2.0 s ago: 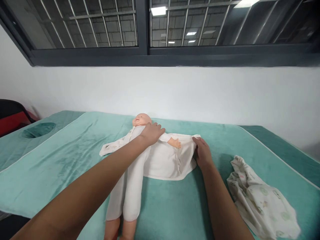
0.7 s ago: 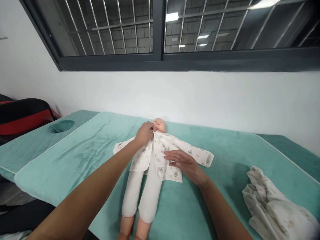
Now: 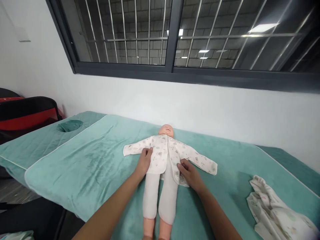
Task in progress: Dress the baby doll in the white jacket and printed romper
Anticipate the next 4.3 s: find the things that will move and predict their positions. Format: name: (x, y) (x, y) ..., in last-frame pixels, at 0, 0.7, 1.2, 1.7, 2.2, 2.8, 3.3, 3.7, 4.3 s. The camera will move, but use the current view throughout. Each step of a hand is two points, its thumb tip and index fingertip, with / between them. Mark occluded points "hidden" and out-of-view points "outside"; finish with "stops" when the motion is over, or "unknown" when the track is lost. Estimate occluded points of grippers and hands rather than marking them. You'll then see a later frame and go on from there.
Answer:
left hand: (151, 148)/(151, 153) (149, 152)/(148, 152) (157, 175)/(159, 165) (154, 170)/(155, 173) (132, 149)/(136, 142) (132, 142)/(132, 139) (129, 142)/(130, 141) stops
right hand: (177, 164)/(181, 171) (195, 161)/(197, 166) (168, 143)/(167, 142) (169, 136)/(167, 133) (196, 158)/(196, 153) (192, 154)/(190, 146) (173, 177)/(170, 177) (166, 179)/(163, 171) (168, 167)/(161, 163)

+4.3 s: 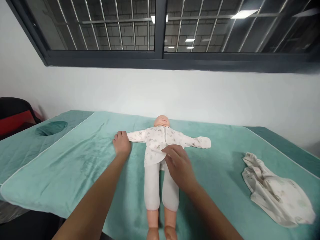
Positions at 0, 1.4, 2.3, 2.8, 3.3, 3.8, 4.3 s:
baby doll: (162, 161) (162, 161) (162, 161) (165, 167) (167, 154) stops
white baby jacket: (163, 141) (167, 146) (168, 148) (169, 150) (170, 139) (166, 139) (166, 139)
printed romper pants: (276, 192) (276, 192) (276, 192) (272, 191) (269, 188) (227, 180) (177, 230)
left hand: (124, 137)/(125, 135) (144, 162)/(144, 166) (155, 170)/(156, 164) (161, 150)/(157, 148) (161, 140)/(155, 139) (163, 151)/(160, 143) (156, 159)/(156, 159)
right hand: (170, 156)/(163, 153) (187, 183)/(188, 178) (204, 186)/(201, 182) (264, 184)/(274, 180) (271, 187)/(271, 184) (226, 170)/(219, 169) (165, 161)/(170, 165)

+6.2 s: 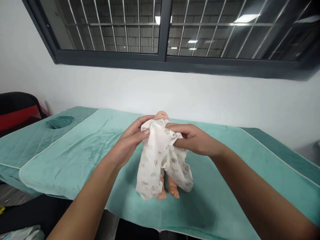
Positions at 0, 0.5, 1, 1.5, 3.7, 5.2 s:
baby doll: (162, 117) (162, 117) (162, 117) (162, 117) (162, 117) (168, 147)
printed romper pants: (162, 155) (163, 161) (177, 170) (171, 161) (180, 215) (184, 188)
left hand: (153, 132)/(156, 120) (162, 130)/(162, 133) (184, 155)/(184, 147) (174, 136)/(174, 131) (177, 204)/(180, 198) (181, 192)/(185, 172)
right hand: (171, 143)/(160, 140) (170, 145)/(168, 140) (176, 130)/(180, 132) (178, 129)/(169, 132) (180, 203)/(173, 199) (188, 167)/(184, 164)

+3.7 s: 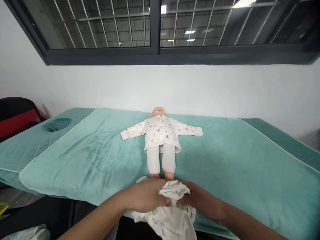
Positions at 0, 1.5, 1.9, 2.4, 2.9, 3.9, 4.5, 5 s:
printed romper pants: (171, 212) (175, 184) (169, 171) (165, 162) (161, 158) (163, 159) (164, 158) (164, 156)
left hand: (171, 200)/(174, 194) (174, 187)/(180, 167) (171, 160)/(172, 153) (165, 140)/(163, 141) (154, 138)/(156, 135) (158, 139)/(156, 135) (161, 138)/(162, 140) (157, 135)/(161, 137)
right hand: (175, 198)/(168, 195) (184, 162)/(180, 159) (183, 154)/(177, 153) (182, 147)/(179, 143) (180, 144)/(180, 141) (162, 131)/(159, 132) (163, 134)/(156, 132) (162, 140)/(153, 138)

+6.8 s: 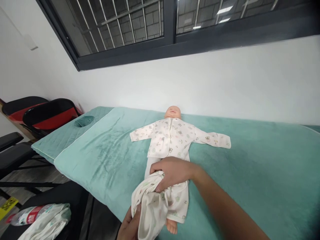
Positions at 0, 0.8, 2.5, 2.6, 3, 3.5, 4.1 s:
white baby jacket: (170, 138) (170, 138) (193, 140) (193, 142) (194, 137) stops
printed romper pants: (159, 200) (161, 181) (162, 184) (162, 184) (161, 188) (161, 183) (162, 178)
right hand: (157, 194)/(152, 180) (159, 169)/(156, 163) (221, 138)/(227, 144) (224, 145)/(232, 150) (167, 161)/(170, 163) (168, 158)/(172, 164) (174, 150)/(178, 152)

